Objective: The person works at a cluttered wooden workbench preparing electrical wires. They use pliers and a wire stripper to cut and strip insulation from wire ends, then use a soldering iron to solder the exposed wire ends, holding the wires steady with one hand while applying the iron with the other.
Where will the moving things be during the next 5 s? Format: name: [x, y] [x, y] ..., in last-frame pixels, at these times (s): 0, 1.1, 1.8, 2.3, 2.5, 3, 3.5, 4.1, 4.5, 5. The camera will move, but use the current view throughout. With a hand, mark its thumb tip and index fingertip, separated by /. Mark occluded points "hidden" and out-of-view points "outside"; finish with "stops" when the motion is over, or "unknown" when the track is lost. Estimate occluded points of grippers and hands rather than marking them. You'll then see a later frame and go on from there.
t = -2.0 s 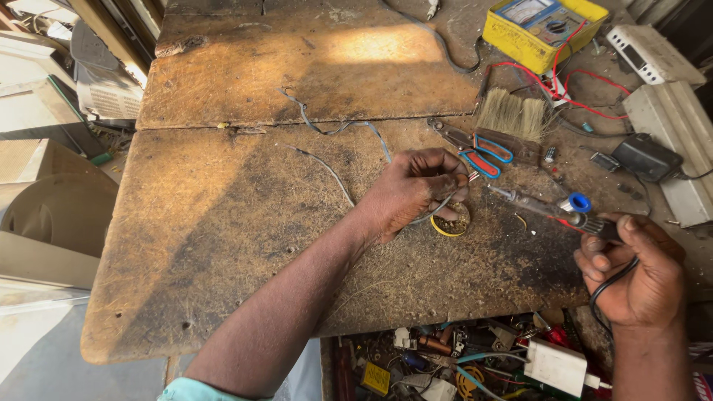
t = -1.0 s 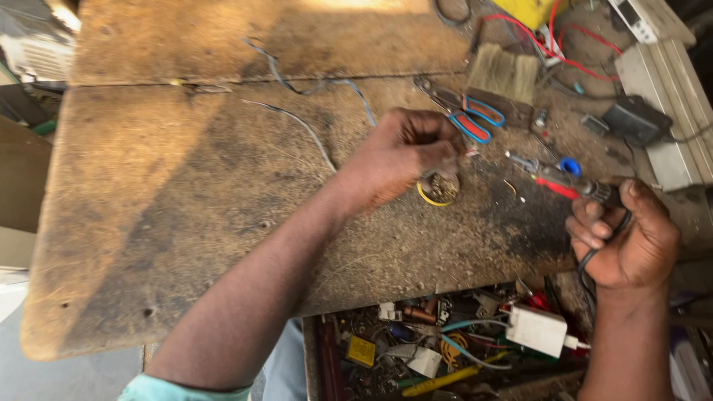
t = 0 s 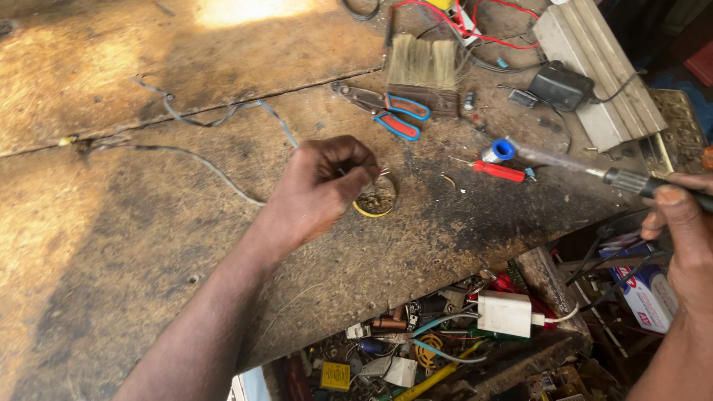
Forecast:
soldering iron: [608, 176] [707, 243] [697, 250] [699, 222] [705, 214] outside [712, 220] [546, 173] [507, 140] [503, 146]
grey cable with stripped ends: [255, 202] [217, 195] [212, 192] [222, 194] [226, 194] [229, 194] [234, 195] [272, 191] [279, 189] [281, 189]
left hand: [371, 175]/[375, 176] [318, 190]/[324, 192] [312, 188]/[315, 193] [321, 192]/[325, 192] [329, 191]/[330, 192] [334, 188]/[334, 188] [341, 188]/[344, 188] [384, 169]/[390, 170] [389, 163]/[397, 164] [384, 150]/[395, 154]
right hand: [663, 203]/[673, 191] outside outside outside outside outside outside [603, 179]/[588, 187] [564, 139]/[551, 148] [557, 141]/[542, 153]

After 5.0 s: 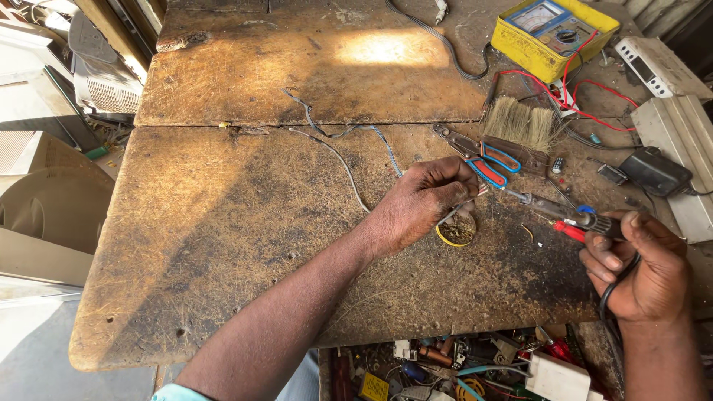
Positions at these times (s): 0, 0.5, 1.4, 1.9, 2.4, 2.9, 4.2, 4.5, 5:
left hand: [465, 191]/[473, 197] [473, 197]/[480, 210] [474, 204]/[483, 211] [478, 206]/[484, 209] stops

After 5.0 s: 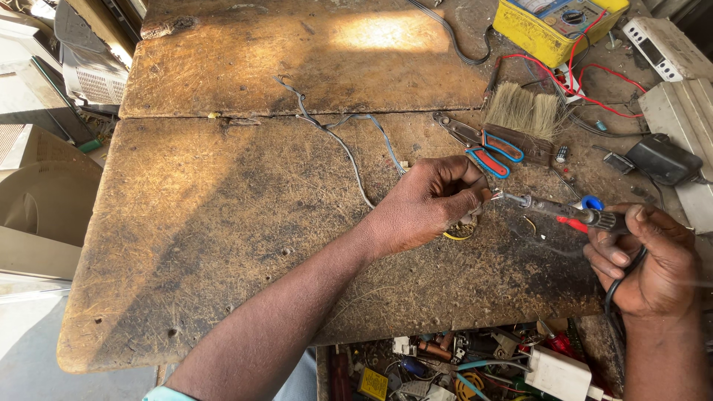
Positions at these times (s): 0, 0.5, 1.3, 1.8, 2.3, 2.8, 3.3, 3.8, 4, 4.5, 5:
soldering iron: [584, 216] [585, 216] [585, 217] [585, 217] [586, 219] [587, 217] [585, 208] [590, 200] [588, 198] [583, 186] outside
grey cable with stripped ends: [365, 198] [365, 198] [365, 198] [365, 198] [365, 198] [364, 198] [364, 195] [362, 191] [359, 188] [384, 215] [333, 174]
left hand: [478, 200]/[482, 201] [479, 196]/[480, 198] [477, 198]/[479, 198] [478, 197]/[480, 197] [479, 197]/[478, 200] [476, 197]/[477, 199] [475, 191]/[477, 194] [473, 180]/[470, 185] [465, 171]/[465, 176] [444, 155]/[447, 161] [431, 144]/[431, 153]
right hand: [642, 217]/[620, 219] [641, 216]/[619, 221] [641, 217]/[620, 225] [641, 218]/[623, 224] [641, 218]/[619, 223] [640, 218]/[621, 225] [641, 214]/[629, 225] [645, 207]/[638, 222] [639, 206]/[638, 228] [637, 200]/[634, 214] outside

